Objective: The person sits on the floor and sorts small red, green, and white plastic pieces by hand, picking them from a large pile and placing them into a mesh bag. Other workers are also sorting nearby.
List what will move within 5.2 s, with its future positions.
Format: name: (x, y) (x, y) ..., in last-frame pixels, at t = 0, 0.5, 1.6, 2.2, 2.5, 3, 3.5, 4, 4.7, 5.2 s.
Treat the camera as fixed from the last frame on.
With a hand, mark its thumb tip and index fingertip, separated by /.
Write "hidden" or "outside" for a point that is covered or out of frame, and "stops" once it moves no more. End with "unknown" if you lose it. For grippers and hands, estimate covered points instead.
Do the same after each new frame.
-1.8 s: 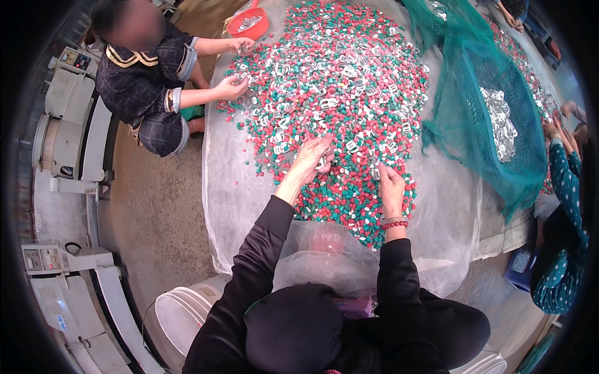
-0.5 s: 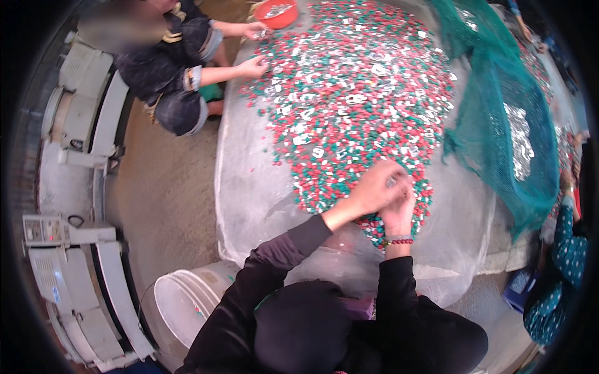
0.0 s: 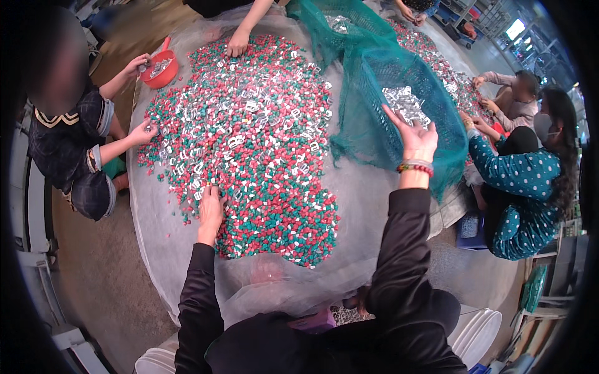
bunch of silver metal buckles: hidden hidden (239, 199) (211, 223) (235, 224) (200, 221) (197, 226) (191, 230) hidden hidden
left hand: (223, 200)/(216, 187) (226, 186)/(225, 177) (245, 207)/(228, 172) (202, 205)/(209, 217) (239, 226)/(228, 224) (192, 211)/(199, 224) (189, 212)/(189, 223) (189, 220)/(183, 194) (239, 217)/(238, 214) (225, 211)/(222, 205)
right hand: (426, 123)/(408, 115) (304, 163)/(305, 147) (280, 203)/(285, 167) (290, 196)/(280, 180) (283, 210)/(265, 189) (262, 220)/(259, 200) (261, 212)/(252, 201) (253, 238)/(241, 227) (276, 212)/(268, 206) (281, 214)/(275, 198)

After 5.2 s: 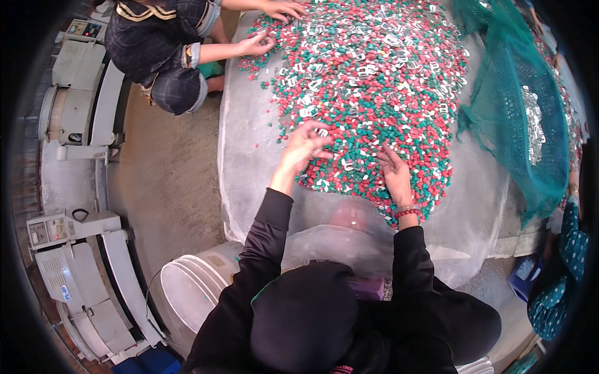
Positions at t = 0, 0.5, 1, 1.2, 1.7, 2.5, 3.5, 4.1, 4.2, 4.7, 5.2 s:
bunch of silver metal buckles: hidden (346, 161) (358, 159) (365, 161) (353, 171) (385, 180) (414, 171) (407, 172) (407, 173) (407, 176) (418, 178)
left hand: (332, 139)/(330, 130) (352, 166)/(344, 165) (354, 150)/(352, 153) (357, 161)/(356, 149) (351, 160)/(355, 159) (329, 134)/(321, 130) (324, 123)/(327, 117) (313, 108)/(316, 105) (299, 100)/(305, 99) (358, 116)/(352, 117) (320, 89)/(298, 75)
right hand: (387, 163)/(386, 145) (381, 161)/(376, 147) (361, 161)/(359, 147) (369, 162)/(365, 151) (368, 171)/(366, 165) (396, 156)/(380, 158) (419, 166)/(416, 145) (415, 158)/(407, 151) (415, 159)/(407, 150) (425, 160)/(405, 143) (430, 161)/(417, 154)

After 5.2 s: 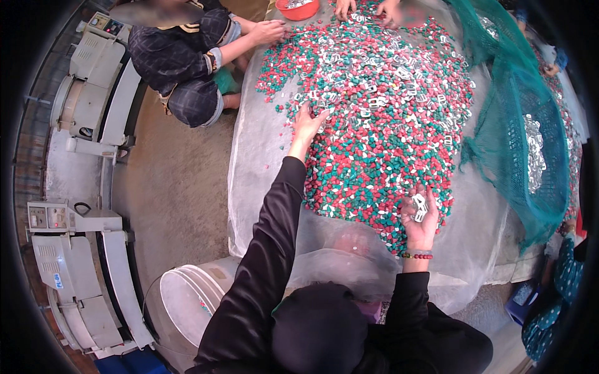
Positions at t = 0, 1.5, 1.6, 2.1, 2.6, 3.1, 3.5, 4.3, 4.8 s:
bunch of silver metal buckles: (419, 208) (393, 215) (380, 216) (386, 214) (473, 266) (524, 296) (546, 295) (465, 319) (402, 235)
left hand: (332, 117)/(312, 102) (364, 169)/(369, 161) (371, 174)/(377, 165) (378, 195)/(395, 192) (453, 239)/(459, 231) (513, 290)/(527, 292) (553, 267)/(558, 254) (499, 218)/(504, 185) (371, 199)/(377, 189)
right hand: (432, 192)/(420, 184) (400, 192)/(388, 190) (385, 193)/(374, 191) (391, 194)/(386, 190) (471, 251)/(465, 241) (532, 285)/(524, 275) (546, 293)/(544, 280) (484, 293)/(470, 303) (384, 225)/(377, 227)

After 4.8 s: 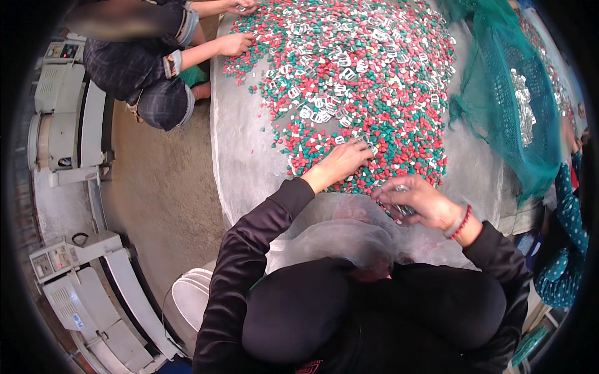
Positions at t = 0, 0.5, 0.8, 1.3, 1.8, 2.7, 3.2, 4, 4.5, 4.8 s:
bunch of silver metal buckles: (403, 204) (376, 146) (383, 161) hidden hidden (399, 183) (539, 117) hidden hidden hidden
left hand: (364, 167)/(368, 156) (351, 184)/(339, 180) (355, 175)/(351, 172) (353, 147)/(349, 137) (314, 117)/(324, 122) (385, 163)/(382, 155) (331, 132)/(322, 114) (317, 117)/(315, 113) (354, 119)/(350, 111) (308, 109)/(306, 119)
right hand: (384, 197)/(377, 199) (375, 149)/(375, 143) (385, 164)/(384, 157) (397, 145)/(390, 136) (390, 163)/(375, 156) (407, 164)/(393, 163) (548, 141)/(529, 115) (403, 169)/(401, 162) (371, 145)/(364, 137) (360, 158)/(351, 153)

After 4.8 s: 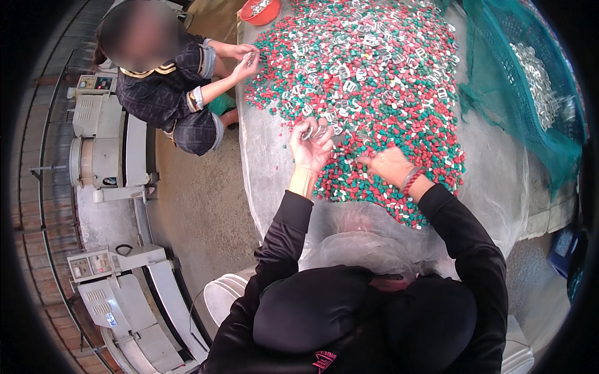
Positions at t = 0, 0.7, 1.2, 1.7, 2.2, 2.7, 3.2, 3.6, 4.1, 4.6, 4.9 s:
bunch of silver metal buckles: (314, 134) (332, 134) (329, 142) (359, 153) (389, 165) (418, 178) (427, 171) (425, 186) (426, 193) hidden hidden
left hand: (310, 124)/(311, 133) (347, 128)/(353, 124) (326, 122)/(334, 127) (361, 157)/(352, 152) (362, 143)/(358, 141) (376, 150)/(367, 146) (344, 124)/(323, 105) (377, 155)/(380, 140) (351, 146)/(354, 144) (353, 145)/(347, 135) (348, 142)/(343, 141)
right hand: (375, 165)/(366, 161) (421, 150)/(416, 143) (409, 164)/(407, 158) (427, 147)/(425, 144) (420, 154)/(417, 150) (420, 151)/(399, 158) (430, 153)/(417, 154) (422, 163)/(422, 178) (411, 188)/(409, 189) (355, 143)/(359, 135) (360, 147)/(362, 145)

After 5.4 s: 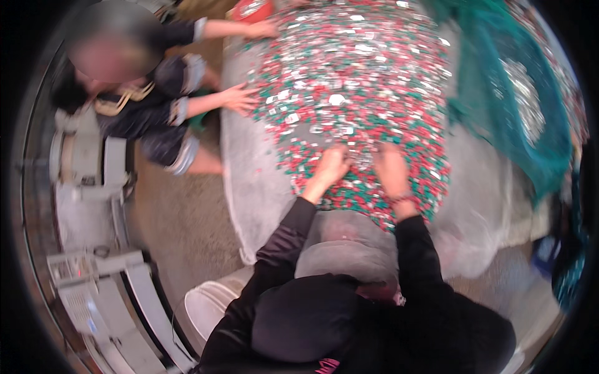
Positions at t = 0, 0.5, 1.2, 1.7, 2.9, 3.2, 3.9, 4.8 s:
bunch of silver metal buckles: hidden hidden (410, 182) (366, 161) (377, 180) (401, 184) (391, 182) (385, 188)
left hand: (351, 160)/(347, 156) (342, 152)/(339, 146) (357, 146)/(354, 141) (332, 134)/(335, 134) (315, 142)/(325, 140) (360, 166)/(353, 159) (329, 130)/(333, 134) (394, 176)/(389, 169)
right hand: (377, 157)/(380, 152) (380, 151)/(382, 148) (413, 172)/(409, 168) (364, 163)/(369, 152) (383, 165)/(372, 167) (413, 158)/(406, 176) (401, 162)/(383, 150) (401, 164)/(385, 157)

